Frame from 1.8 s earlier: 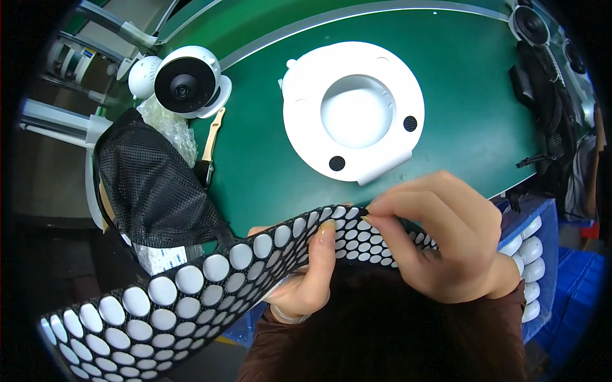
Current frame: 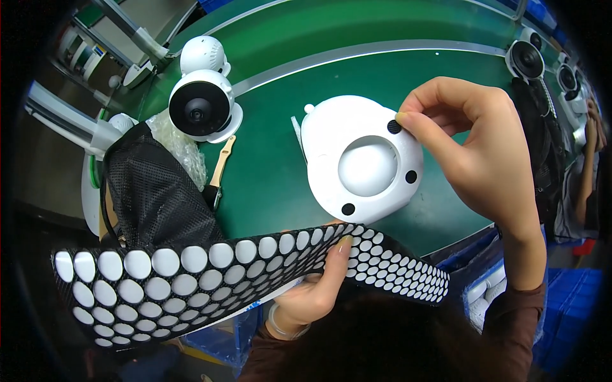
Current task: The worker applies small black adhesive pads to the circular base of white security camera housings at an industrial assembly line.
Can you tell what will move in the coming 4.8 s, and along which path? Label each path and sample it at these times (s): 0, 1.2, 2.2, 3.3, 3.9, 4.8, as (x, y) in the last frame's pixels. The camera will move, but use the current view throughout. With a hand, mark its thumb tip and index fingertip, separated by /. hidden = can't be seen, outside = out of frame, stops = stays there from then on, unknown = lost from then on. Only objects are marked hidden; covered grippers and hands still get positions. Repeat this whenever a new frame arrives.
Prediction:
black sheet of round adhesive pads: (277, 267) (265, 267) (304, 267) (305, 238) (296, 228) (301, 230)
white camera housing with ring base: (360, 158) (360, 158) (360, 158) (357, 162) (344, 163) (341, 171)
small black round pad: hidden hidden (353, 246) (343, 153) (330, 159) (326, 167)
left hand: (347, 247)/(332, 221) (312, 263)/(279, 231) (326, 269)/(259, 229) (326, 242)/(286, 204) (334, 242)/(281, 193) (331, 243)/(279, 197)
right hand: (410, 118)/(415, 117) (377, 258)/(373, 242) (373, 248)/(375, 240) (359, 147)/(365, 138) (335, 151)/(340, 143) (335, 162)/(339, 155)

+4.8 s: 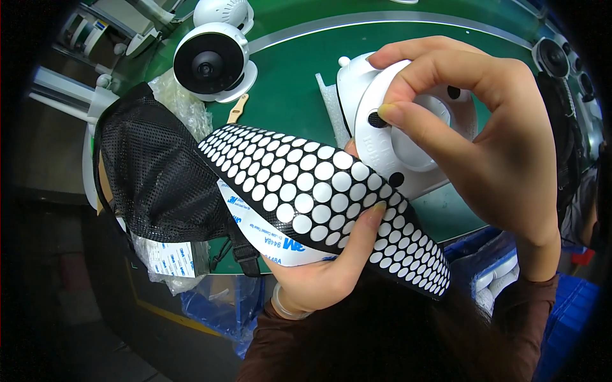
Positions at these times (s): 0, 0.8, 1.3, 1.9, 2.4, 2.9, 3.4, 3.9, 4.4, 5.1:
black sheet of round adhesive pads: (330, 199) (298, 206) (293, 213) (292, 224) (299, 202) (328, 191) (303, 242) (342, 223) (342, 239) (333, 241)
white camera housing with ring base: (402, 124) outside outside (497, 17) stops
white camera housing with ring base: (223, 14) (223, 14) (223, 14) (223, 14) outside (383, 122) (374, 116) stops
small black round pad: (453, 93) outside hidden hidden hidden hidden hidden hidden hidden hidden
small black round pad: (377, 119) outside hidden hidden hidden hidden hidden hidden hidden hidden
left hand: (363, 216)/(305, 157) (338, 230)/(265, 165) (332, 246)/(265, 190) (327, 249)/(259, 197) (344, 226)/(288, 172) (354, 200)/(323, 152) (311, 236)/(239, 189) (370, 244)/(335, 193) (366, 236)/(316, 197) (364, 240)/(318, 204)
right hand: (389, 115)/(395, 107) outside (403, 4)/(400, 1) outside outside (389, 84)/(388, 70) (406, 245)/(412, 217) (413, 237)/(410, 228) (417, 214)/(423, 205) (408, 204)/(410, 199)

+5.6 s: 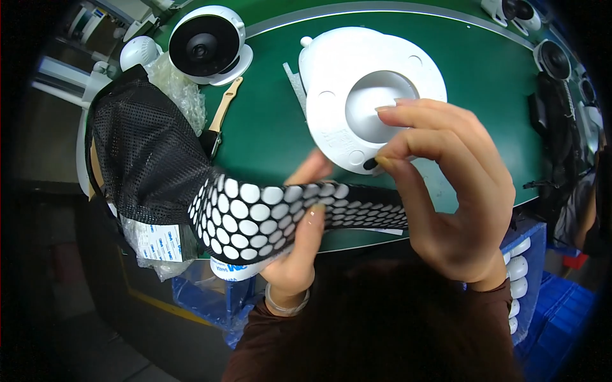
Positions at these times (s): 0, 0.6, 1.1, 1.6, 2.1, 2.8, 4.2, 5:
black sheet of round adhesive pads: (292, 212) (290, 210) (284, 230) (302, 232) (308, 230) (303, 218) (318, 228) (317, 234)
small black round pad: (370, 163) (360, 159) (360, 153) stops
small black round pad: hidden hidden hidden hidden (369, 197) (440, 133) (425, 123) (425, 123)
left hand: (314, 205)/(297, 159) (328, 217)/(326, 166) (318, 233)/(287, 195) (344, 230)/(291, 192) (344, 228)/(283, 186) (322, 202)/(280, 166) (345, 246)/(306, 185) (349, 223)/(289, 180)
right hand: (404, 160)/(406, 153) (397, 152)/(393, 146) (405, 203)/(402, 182) (391, 211)/(395, 200) (390, 205)/(398, 194) (458, 136)/(460, 130) (401, 222)/(410, 208) (403, 215)/(414, 200)

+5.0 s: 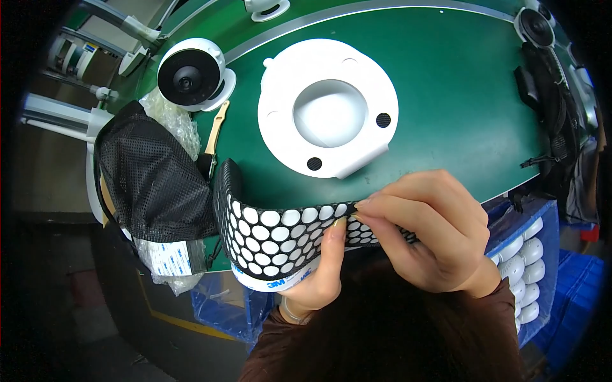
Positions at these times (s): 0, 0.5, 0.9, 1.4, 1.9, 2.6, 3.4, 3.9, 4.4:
black sheet of round adhesive pads: (296, 239) (294, 241) (279, 226) (277, 210) (270, 223) (268, 245) (259, 210) (257, 208) (246, 209)
white camera housing with ring base: (328, 107) (328, 107) (328, 107) (326, 103) (321, 106) (321, 106) (308, 111) (305, 110) (297, 113)
small black round pad: (352, 207) (350, 209) (357, 150) (363, 71) (352, 69) (352, 69) hidden hidden hidden
small black round pad: hidden hidden hidden hidden hidden (329, 196) (287, 122) stops
left hand: (331, 226)/(269, 194) (332, 224)/(279, 193) (322, 209)/(282, 181) (321, 200)/(275, 167) (302, 214)/(243, 181) (312, 220)/(273, 200) (309, 198)/(274, 165) (313, 204)/(277, 159) (306, 207)/(264, 166)
right hand: (379, 213)/(381, 198) (375, 210)/(373, 201) (413, 163)/(421, 144) (373, 61)/(378, 57) (394, 87)/(387, 51) (355, 202)/(348, 189) (312, 112)/(311, 100) (301, 114)/(303, 104) (297, 114)/(302, 103)

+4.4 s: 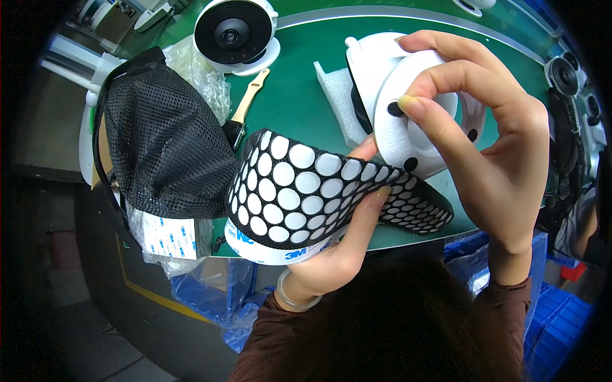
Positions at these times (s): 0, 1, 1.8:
black sheet of round adhesive pads: (320, 194) (313, 194) (297, 225)
white camera housing with ring base: (411, 101) (403, 103) outside
small black round pad: (395, 109) (380, 114) hidden
left hand: (386, 202)/(370, 147) (381, 204)/(366, 151) (350, 213)/(344, 182)
right hand: (409, 103)/(416, 92) (403, 106)/(408, 82) outside

